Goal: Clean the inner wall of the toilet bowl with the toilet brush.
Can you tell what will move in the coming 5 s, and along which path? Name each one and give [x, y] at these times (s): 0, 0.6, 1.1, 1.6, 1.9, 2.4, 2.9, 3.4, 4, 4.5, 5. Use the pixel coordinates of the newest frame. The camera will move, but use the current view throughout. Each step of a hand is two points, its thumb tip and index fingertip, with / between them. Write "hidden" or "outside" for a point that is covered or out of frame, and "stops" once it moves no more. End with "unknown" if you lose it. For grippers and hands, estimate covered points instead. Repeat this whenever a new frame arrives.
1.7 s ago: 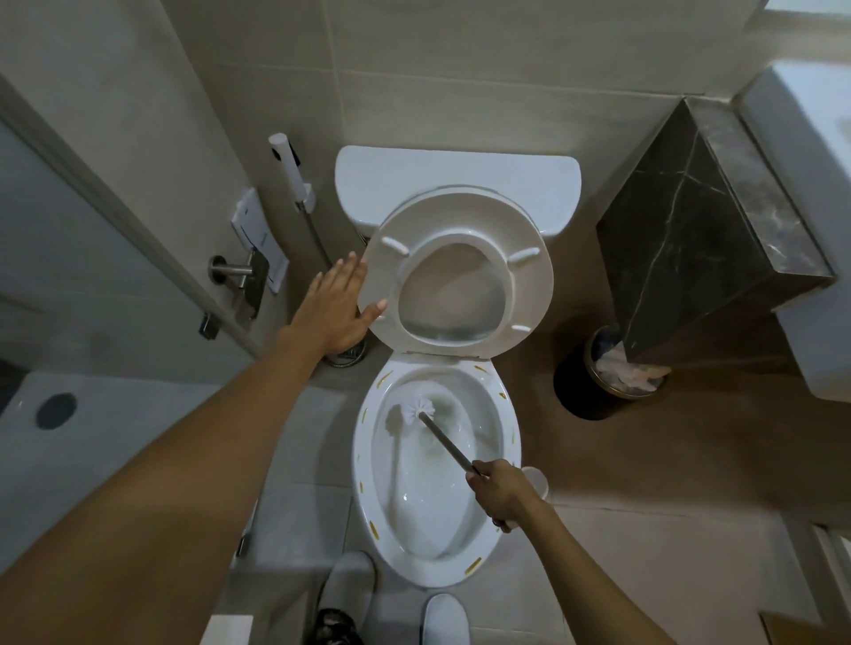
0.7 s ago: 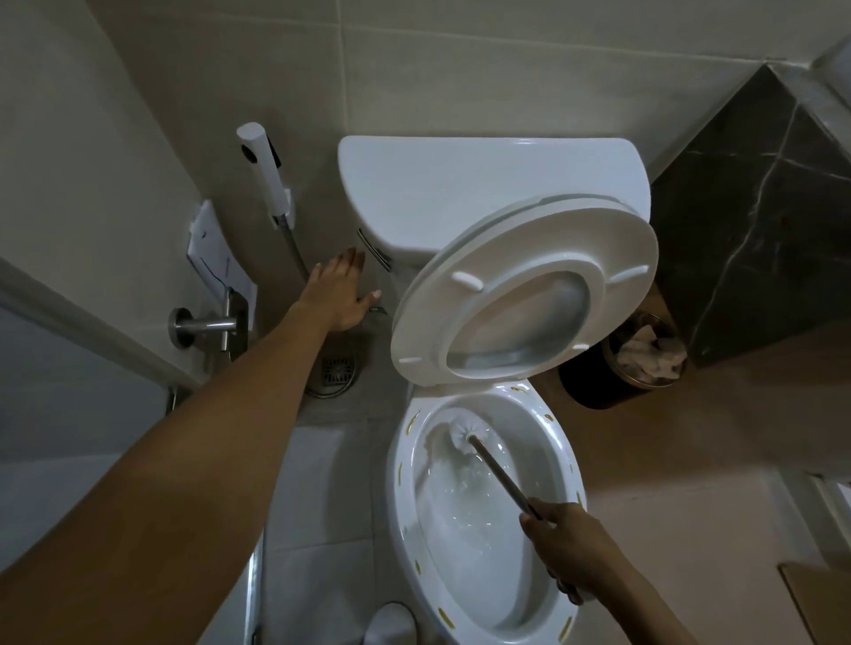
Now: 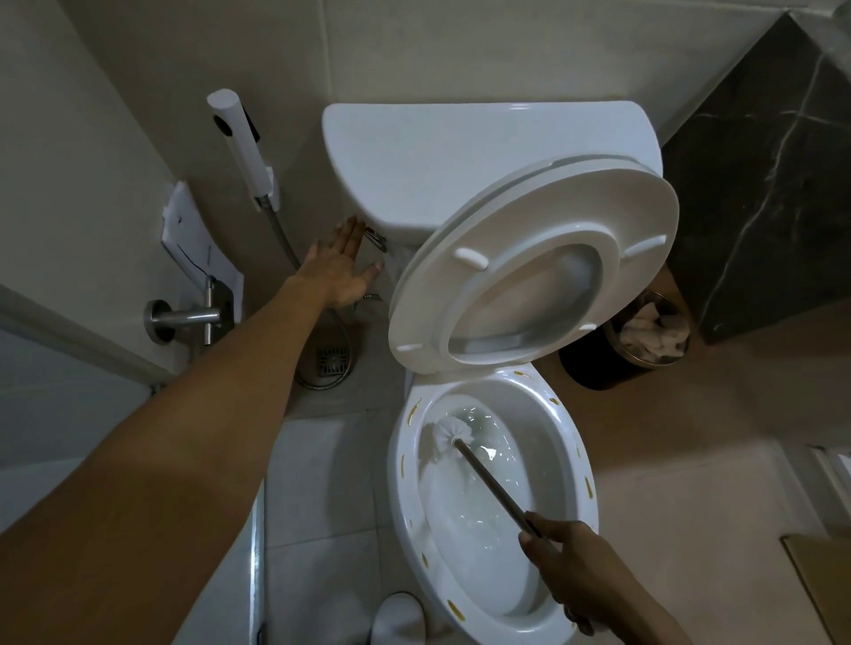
white toilet brush with metal handle: [503, 497] [506, 499] [503, 509] [494, 530] [493, 536] [491, 536] [494, 534] [496, 529] [494, 527] [503, 531] [579, 590]
left hand: [380, 262]/[358, 220] [382, 269]/[360, 223] [382, 269]/[359, 223] [381, 271]/[358, 223] [380, 271]/[358, 223] [380, 271]/[358, 224] [380, 271]/[358, 224] [381, 271]/[358, 225] [382, 270]/[357, 224] [371, 272]/[338, 230] [399, 272]/[357, 214]
right hand: [527, 520]/[525, 500] [528, 522]/[528, 501] [521, 529]/[514, 512] [513, 551]/[507, 532] [510, 559]/[509, 541] [509, 558]/[507, 538] [514, 555]/[514, 534] [514, 548]/[515, 528] [511, 547]/[513, 529] [538, 543]/[531, 538] [619, 609]/[629, 630]

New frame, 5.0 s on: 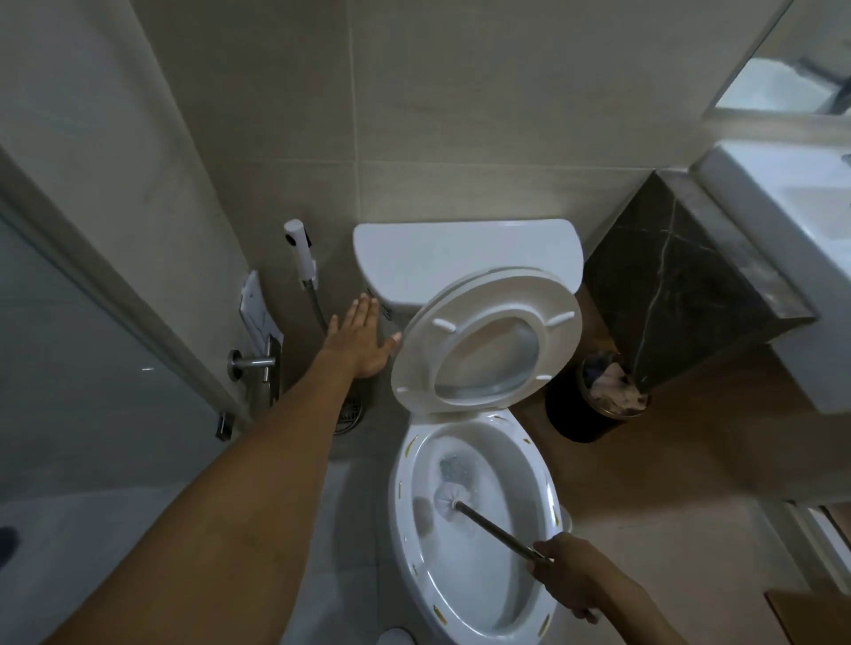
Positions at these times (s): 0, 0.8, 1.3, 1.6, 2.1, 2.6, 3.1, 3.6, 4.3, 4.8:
white toilet brush with metal handle: [507, 539] [562, 535] [602, 533] [652, 509] [634, 544] [605, 560] [608, 559] [597, 530] [584, 520] [584, 520]
left hand: [397, 332]/[373, 296] [572, 297]/[549, 255] [587, 302]/[562, 260] [587, 303]/[564, 261] [597, 315]/[578, 271] stops
right hand: [530, 549]/[537, 564] [636, 555]/[620, 547] [699, 565]/[672, 551] [750, 559]/[726, 525] [694, 576]/[687, 568] [644, 580]/[647, 596] [636, 566]/[656, 596] [640, 519]/[656, 515] [633, 538]/[645, 506] [627, 538]/[636, 504]

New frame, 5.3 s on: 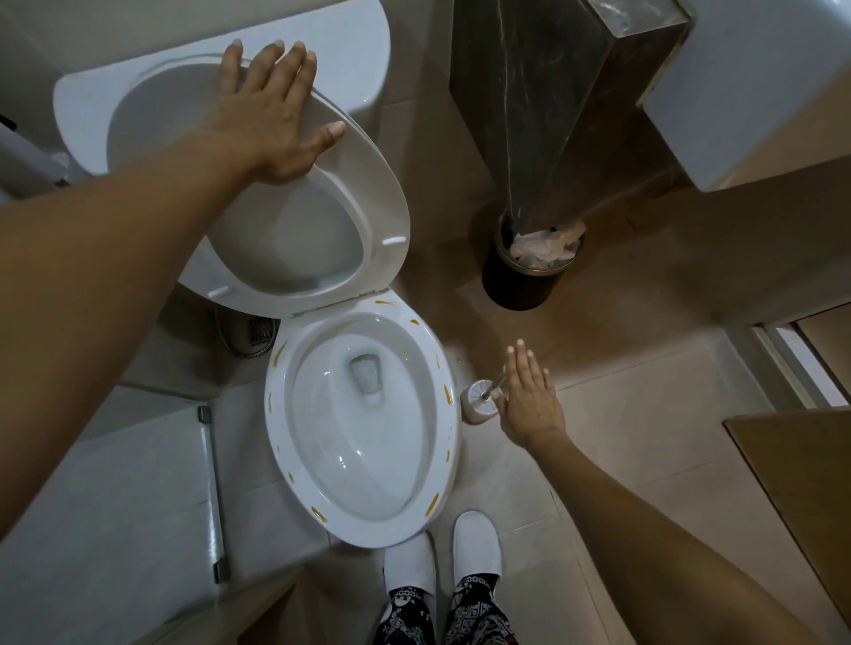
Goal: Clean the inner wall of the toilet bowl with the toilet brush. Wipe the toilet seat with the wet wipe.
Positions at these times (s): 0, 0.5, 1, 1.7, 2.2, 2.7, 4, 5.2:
left hand: [341, 125]/[308, 49] [337, 121]/[301, 47] [303, 82]/[250, 7] outside outside outside outside outside
right hand: [497, 388]/[516, 346] [494, 383]/[516, 343] [485, 261]/[507, 227] [317, 153]/[358, 96] [150, 181]/[177, 125] outside outside outside

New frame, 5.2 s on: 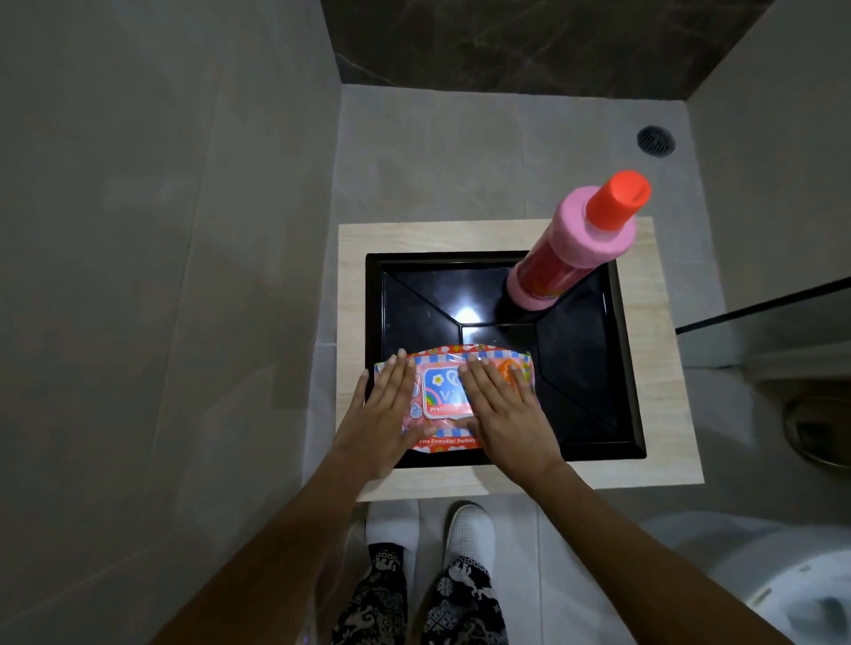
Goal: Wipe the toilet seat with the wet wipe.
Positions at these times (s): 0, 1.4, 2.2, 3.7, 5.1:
colorful wet wipes pack: [452, 396] [455, 401] [453, 404] [466, 396] [471, 398]
white wet wipe: hidden hidden [471, 398] [489, 382] [530, 354]
left hand: [437, 422]/[408, 358] [448, 409]/[421, 342] [455, 419]/[429, 344] [472, 406]/[442, 334] [486, 395]/[444, 321]
right hand: [460, 414]/[474, 379] [475, 331]/[471, 297] [485, 408]/[486, 384] [502, 394]/[508, 372] [541, 367]/[544, 359]

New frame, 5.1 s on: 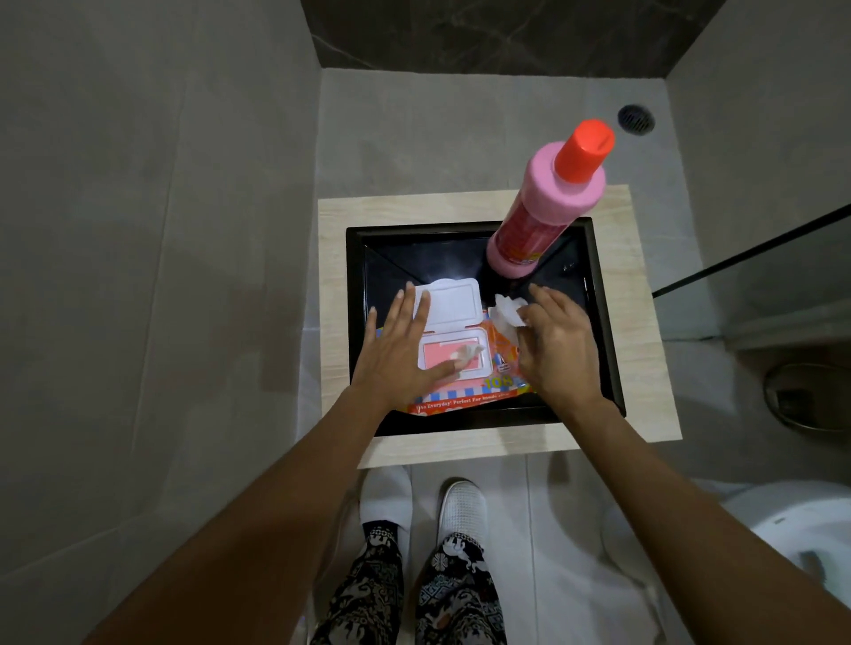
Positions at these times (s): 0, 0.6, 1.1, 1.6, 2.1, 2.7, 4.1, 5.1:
colorful wet wipes pack: [452, 363] [453, 362] [451, 359] [444, 359] [444, 360] [448, 357] [444, 355] [435, 340]
white wet wipe: [508, 317] [526, 318] [529, 318] [515, 342] [515, 339] [516, 342] [518, 340] [750, 414]
left hand: [467, 358]/[424, 288] [475, 353]/[443, 269] [465, 385]/[461, 331] [476, 409]/[458, 374] [476, 410]/[463, 368] [478, 412]/[463, 361] [459, 378]/[459, 309] [644, 374]/[646, 310]
right hand: [519, 328]/[522, 321] [533, 349]/[540, 323] [541, 357]/[545, 316] [521, 411]/[521, 353] [517, 377]/[525, 319] [521, 380]/[528, 323] [530, 383]/[531, 326] [777, 452]/[800, 394]

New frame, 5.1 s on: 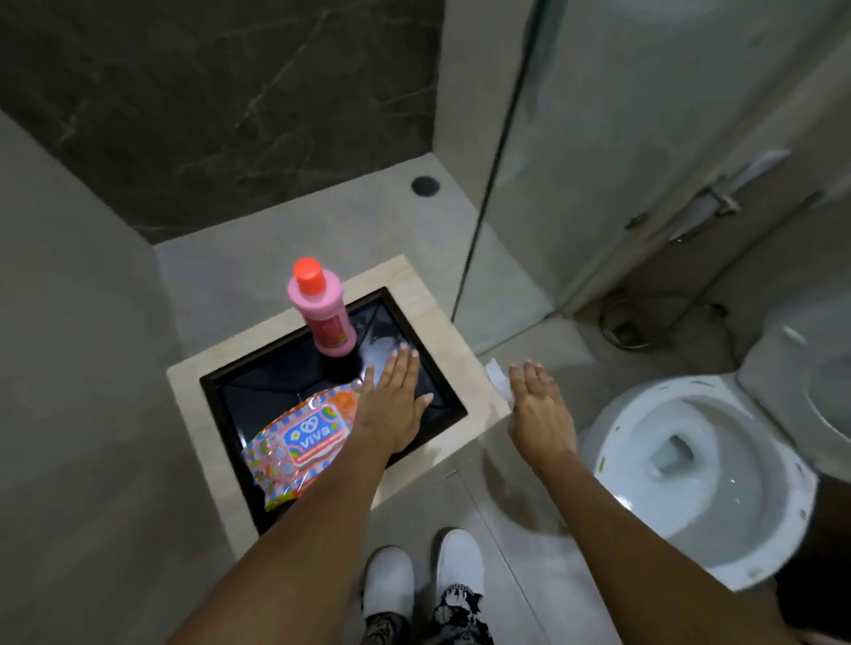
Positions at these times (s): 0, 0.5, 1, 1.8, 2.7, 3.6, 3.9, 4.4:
white wet wipe: [500, 380] [674, 455] [719, 535] [630, 550] [667, 571] [694, 582] [660, 572] [690, 580]
left hand: [428, 388]/[412, 346] [597, 411]/[594, 368] [652, 497]/[662, 460] [602, 522]/[619, 502] [596, 527]/[619, 503] [601, 533]/[623, 510] [608, 538]/[624, 510] [611, 540]/[624, 511]
right hand: [523, 396]/[519, 354] [697, 478]/[706, 431] [737, 578]/[742, 527] [605, 563]/[621, 539] [633, 578]/[645, 561] [658, 583]/[678, 569] [629, 582]/[642, 562] [651, 579]/[670, 567]

